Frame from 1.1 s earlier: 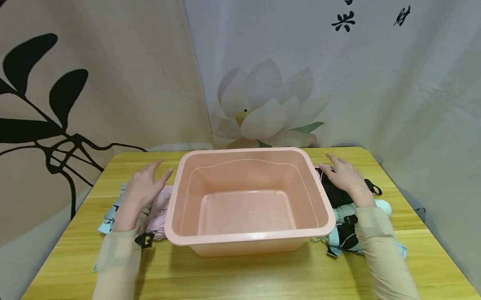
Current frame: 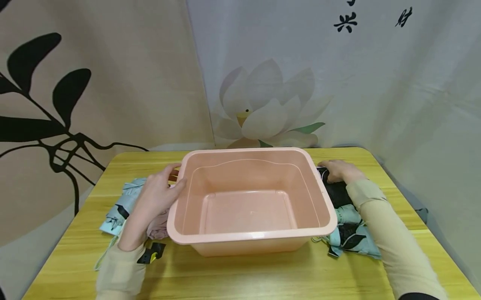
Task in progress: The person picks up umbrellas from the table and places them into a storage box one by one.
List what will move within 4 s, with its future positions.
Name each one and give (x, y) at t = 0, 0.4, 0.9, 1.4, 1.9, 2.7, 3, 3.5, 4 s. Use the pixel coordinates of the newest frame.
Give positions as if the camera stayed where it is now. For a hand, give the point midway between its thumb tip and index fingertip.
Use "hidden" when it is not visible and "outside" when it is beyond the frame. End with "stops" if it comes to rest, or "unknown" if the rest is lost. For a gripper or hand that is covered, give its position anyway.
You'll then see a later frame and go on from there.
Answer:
pink folded umbrella with black patch: (332, 175) (332, 174) (333, 175) (333, 169) (331, 151) (310, 131) (293, 135) (266, 145) (243, 166)
right hand: (318, 171) (317, 172) (314, 173) (316, 169) (320, 150) (299, 133) (284, 137) (255, 150) (234, 169)

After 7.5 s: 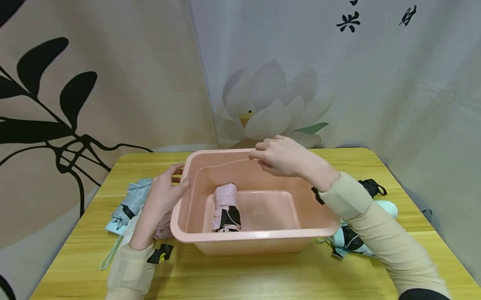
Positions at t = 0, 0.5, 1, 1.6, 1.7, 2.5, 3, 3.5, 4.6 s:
black folded umbrella: (359, 189) (359, 189) (359, 189) (359, 189) (359, 189) (351, 193) stops
right hand: (252, 161) (288, 140) (314, 154) (327, 185) (328, 189) stops

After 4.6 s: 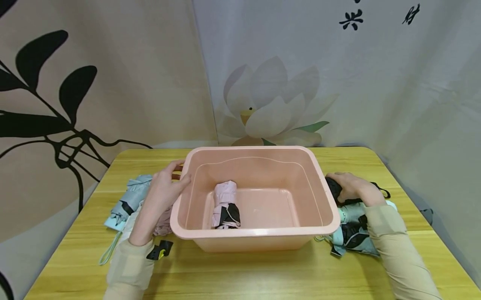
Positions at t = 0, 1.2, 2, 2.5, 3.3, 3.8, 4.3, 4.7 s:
black folded umbrella: (351, 189) (351, 177) (358, 164) (356, 153) (336, 143) (316, 146) (290, 158) (274, 172)
right hand: (327, 191) (332, 178) (338, 167) (337, 157) (318, 151) (296, 157) (272, 172) (257, 187)

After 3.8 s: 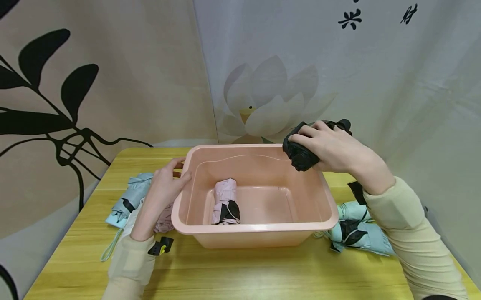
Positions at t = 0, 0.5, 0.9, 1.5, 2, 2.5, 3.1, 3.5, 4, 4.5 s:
black folded umbrella: (315, 143) (290, 156) (273, 169) (254, 188) (251, 198) (250, 203) stops
right hand: (295, 155) (271, 170) (257, 184) (245, 204) (241, 219) (242, 222) (245, 216) (251, 197) (285, 169) (327, 176)

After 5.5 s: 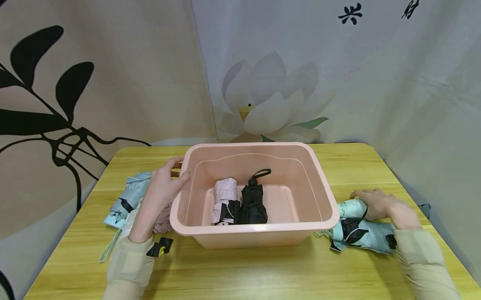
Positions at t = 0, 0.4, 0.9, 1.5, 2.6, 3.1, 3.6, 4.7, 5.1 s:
mint green folded umbrella: (362, 208) (362, 208) (362, 207) (362, 207) (361, 191) (361, 181) (364, 172) (347, 166) (334, 170)
right hand: (356, 207) (355, 209) (354, 209) (352, 209) (350, 195) (355, 184) (358, 174) (342, 167) (330, 170)

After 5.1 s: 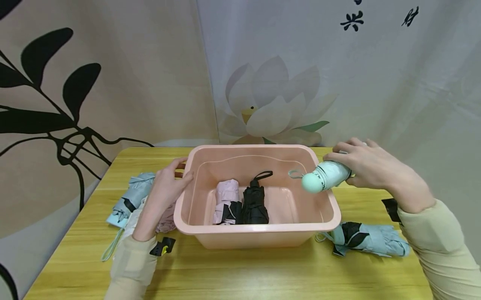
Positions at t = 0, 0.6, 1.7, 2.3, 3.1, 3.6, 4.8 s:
mint green folded umbrella: (336, 172) (325, 172) (294, 188) (288, 194) (281, 198) (277, 200) (286, 210)
right hand: (332, 173) (323, 170) (290, 187) (282, 192) (276, 199) (271, 204) (261, 198)

